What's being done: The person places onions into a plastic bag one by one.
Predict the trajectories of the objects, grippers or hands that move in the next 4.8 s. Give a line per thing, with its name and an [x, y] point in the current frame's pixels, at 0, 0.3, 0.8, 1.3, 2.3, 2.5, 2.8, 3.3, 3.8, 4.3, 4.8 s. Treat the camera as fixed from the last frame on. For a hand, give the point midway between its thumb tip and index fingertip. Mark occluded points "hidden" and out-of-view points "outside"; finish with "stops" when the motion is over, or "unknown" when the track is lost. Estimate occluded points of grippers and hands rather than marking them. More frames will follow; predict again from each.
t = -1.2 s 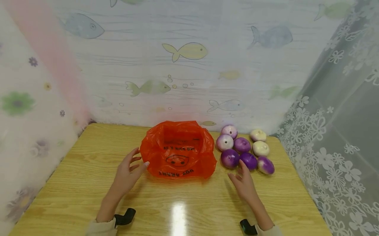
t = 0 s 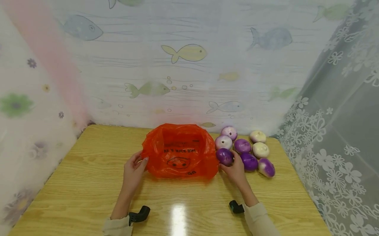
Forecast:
purple onion: [224, 157] [225, 159] [228, 164] [228, 167] [179, 154] [175, 150] [173, 147] [174, 144] [172, 144] stops
right hand: [223, 157] [224, 159] [227, 164] [227, 168] [179, 152] [174, 148] [170, 147] [169, 145] [170, 142] [175, 144] [182, 146]

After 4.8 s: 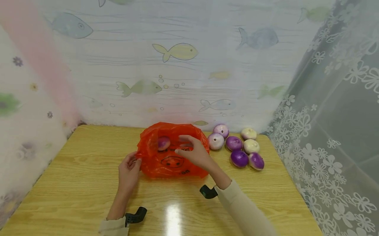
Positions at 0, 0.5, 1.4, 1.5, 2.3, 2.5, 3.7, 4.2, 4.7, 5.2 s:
purple onion with white patch: [256, 161] [256, 161] [256, 161] [256, 161] [256, 161] [255, 161] [259, 162] [260, 163] [252, 162] [238, 162]
right hand: [175, 144] [195, 143] [238, 161] [242, 162] [260, 159] [259, 159] [258, 161] [259, 161] [250, 161] [236, 161]

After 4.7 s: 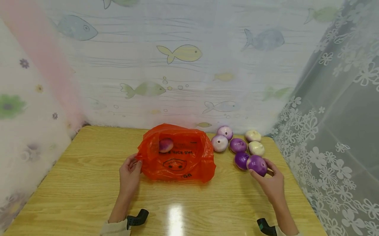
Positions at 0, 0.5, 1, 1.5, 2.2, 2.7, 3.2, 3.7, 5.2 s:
purple onion with white patch: [257, 166] [243, 165] [227, 166] [210, 168] [186, 162] [175, 159] [169, 156] [166, 155] [162, 155]
right hand: [255, 164] [240, 164] [226, 165] [209, 167] [185, 161] [173, 158] [166, 155] [161, 154] [163, 148]

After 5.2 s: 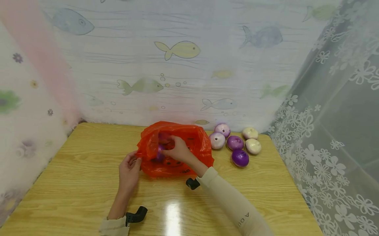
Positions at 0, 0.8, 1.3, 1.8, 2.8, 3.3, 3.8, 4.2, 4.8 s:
right hand: [160, 145] [170, 150] [198, 154] [229, 160] [243, 160] stops

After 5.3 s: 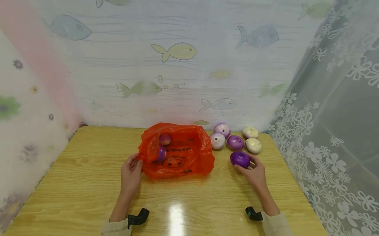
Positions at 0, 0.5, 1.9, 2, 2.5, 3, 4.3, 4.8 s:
dark purple onion: [240, 160] [233, 160] [187, 157] [183, 156] [172, 148] [175, 144] [180, 139] [180, 140]
right hand: [239, 159] [233, 160] [186, 156] [182, 155] [173, 147] [174, 144] [180, 139] [180, 140]

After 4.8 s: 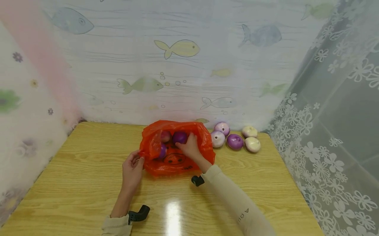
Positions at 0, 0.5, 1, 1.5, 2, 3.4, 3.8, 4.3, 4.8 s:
right hand: [180, 138] [181, 141] [183, 147] [201, 148] [230, 151] [255, 145] stops

